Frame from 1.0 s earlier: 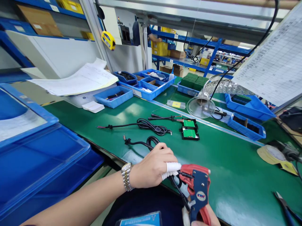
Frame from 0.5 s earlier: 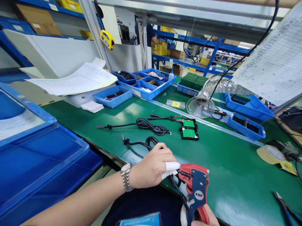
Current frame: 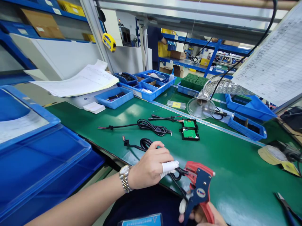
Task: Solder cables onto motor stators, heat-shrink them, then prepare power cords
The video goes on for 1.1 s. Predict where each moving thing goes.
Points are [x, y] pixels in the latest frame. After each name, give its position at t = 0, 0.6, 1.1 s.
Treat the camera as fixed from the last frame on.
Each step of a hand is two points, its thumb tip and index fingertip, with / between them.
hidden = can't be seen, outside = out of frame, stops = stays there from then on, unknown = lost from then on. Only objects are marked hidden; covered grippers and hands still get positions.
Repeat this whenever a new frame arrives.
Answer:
red and blue wire stripper: [201, 190] [211, 181] [196, 188]
bundled black power cord: [155, 154] [168, 178] [164, 185]
left hand: [173, 167]/[179, 168] [175, 168]/[171, 165] [176, 167]/[171, 178]
right hand: outside/[187, 202] [204, 212]/[195, 185] outside/[185, 201]

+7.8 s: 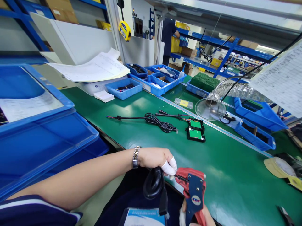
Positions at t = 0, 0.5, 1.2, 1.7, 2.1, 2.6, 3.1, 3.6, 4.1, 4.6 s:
red and blue wire stripper: hidden [229, 187] [238, 176] [238, 176] [238, 176] [238, 176] [238, 176] [238, 176] [231, 174] [217, 197]
bundled black power cord: [155, 182] [164, 178] [166, 165] [169, 160] [169, 161] [167, 164] [166, 164] [169, 166] [174, 169] [174, 183]
left hand: [182, 179]/[168, 183] [175, 168]/[177, 169] [184, 181]/[183, 183] [182, 168]/[186, 170] [185, 170]/[188, 167] [186, 175]/[188, 177] [186, 173]/[187, 176] [186, 172]/[188, 172] [187, 173]/[191, 172] [183, 171]/[188, 171]

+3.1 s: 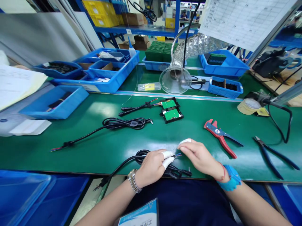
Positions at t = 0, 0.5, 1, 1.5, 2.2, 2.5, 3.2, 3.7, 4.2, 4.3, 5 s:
red and blue wire stripper: [218, 133] [218, 133] [215, 133] [202, 167] [194, 170] [193, 169] [205, 158] [196, 164] [194, 163] stops
bundled black power cord: [149, 161] [151, 162] [155, 164] [157, 179] [158, 180] [159, 181] [149, 159] [142, 160] stops
left hand: [172, 158]/[175, 158] [171, 158]/[174, 155] [169, 159]/[174, 156] [164, 161]/[170, 158] [165, 161]/[171, 158] [165, 161]/[171, 157] [165, 154]/[169, 149] [166, 155]/[170, 150] [166, 154]/[169, 152] [166, 154]/[169, 152] [165, 155]/[168, 154]
right hand: [181, 149]/[177, 152] [187, 148]/[183, 149] [218, 144]/[225, 134] [208, 192]/[194, 178] [200, 190]/[186, 182] [197, 187]/[187, 182] [209, 179]/[197, 169] [201, 183]/[189, 180] [200, 182]/[188, 181] [200, 182]/[188, 180] [198, 180]/[187, 180]

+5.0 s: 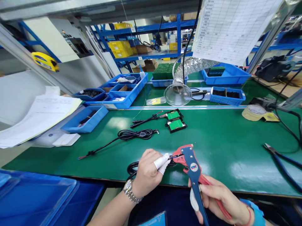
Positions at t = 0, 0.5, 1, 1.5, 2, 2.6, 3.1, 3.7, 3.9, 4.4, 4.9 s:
red and blue wire stripper: [194, 168] [209, 158] [215, 157] [196, 151] [196, 147] [197, 168] [198, 170] [209, 159] [222, 146] [225, 138] [225, 138]
bundled black power cord: [147, 166] [163, 169] [163, 169] [171, 163] [172, 163] [166, 155] [166, 155] [169, 159] [169, 166] [175, 162] [171, 157]
blue-handled cutting pliers: [279, 159] [279, 159] [279, 159] [279, 159] [279, 159] [279, 159] [279, 159] [279, 159] [279, 159] [282, 158] [243, 154]
left hand: [167, 161]/[170, 160] [170, 159]/[172, 156] [173, 160]/[177, 157] [179, 173]/[182, 169] [178, 170]/[182, 168] [172, 164]/[176, 159] [172, 165]/[176, 160] [171, 161]/[174, 158] [172, 160]/[175, 161] [176, 158]/[177, 155] [177, 164]/[181, 161]
right hand: [199, 186]/[190, 186] [213, 174]/[205, 174] [208, 180]/[206, 165] [186, 169]/[188, 156] [187, 165]/[188, 155] [205, 191]/[197, 188] [204, 192]/[196, 188] [211, 178]/[202, 172] [221, 159]/[224, 147] [266, 155]/[284, 149] [234, 160]/[235, 154]

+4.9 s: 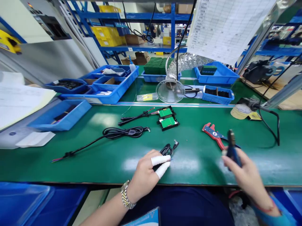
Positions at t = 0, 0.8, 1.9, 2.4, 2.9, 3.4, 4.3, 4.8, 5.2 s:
bundled black power cord: [162, 156] [163, 158] [163, 158] [163, 158] [163, 158] [163, 157] [165, 169] [159, 184] [162, 179]
blue-handled cutting pliers: [232, 151] [182, 153] [182, 151] [180, 151] [180, 150] [181, 150] [184, 156] [184, 163] [196, 152]
left hand: [168, 163]/[172, 159] [172, 170]/[175, 170] [170, 170]/[176, 168] [170, 169]/[175, 167] [170, 169]/[174, 167] [170, 169]/[174, 166] [173, 168]/[171, 166] [175, 169]/[175, 172] [172, 163]/[172, 165]
right hand: [223, 156]/[224, 151] [177, 168]/[177, 161] [176, 166]/[176, 159] [175, 165]/[175, 160] [175, 164]/[175, 158] [175, 164]/[174, 158] [175, 164]/[174, 159] [176, 165]/[175, 160] [190, 158]/[189, 146]

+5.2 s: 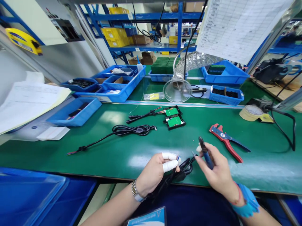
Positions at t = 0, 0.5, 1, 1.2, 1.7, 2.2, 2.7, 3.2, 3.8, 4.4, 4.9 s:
bundled black power cord: [170, 178] [172, 178] [173, 177] [173, 176] [173, 175] [174, 176] [170, 174] [171, 170] [174, 164] [176, 163] [174, 168]
blue-handled cutting pliers: [206, 153] [195, 161] [194, 161] [193, 160] [193, 161] [195, 162] [195, 165] [206, 151] [211, 150] [211, 150] [207, 147]
left hand: [181, 162]/[180, 165] [176, 160]/[178, 168] [177, 160]/[178, 169] [176, 161]/[177, 169] [177, 164]/[177, 174] [179, 165]/[179, 175] [180, 163]/[177, 163] [178, 162]/[175, 165] [181, 166]/[181, 169] [183, 164]/[183, 168] [178, 163]/[175, 167]
right hand: [198, 159]/[198, 146] [204, 167]/[194, 152] [203, 166]/[193, 153] [205, 163]/[194, 153] [205, 162]/[194, 153] [207, 162]/[195, 154] [200, 170]/[193, 158] [207, 154]/[208, 144] [187, 166]/[181, 162] [186, 160]/[182, 160] [206, 144]/[201, 141]

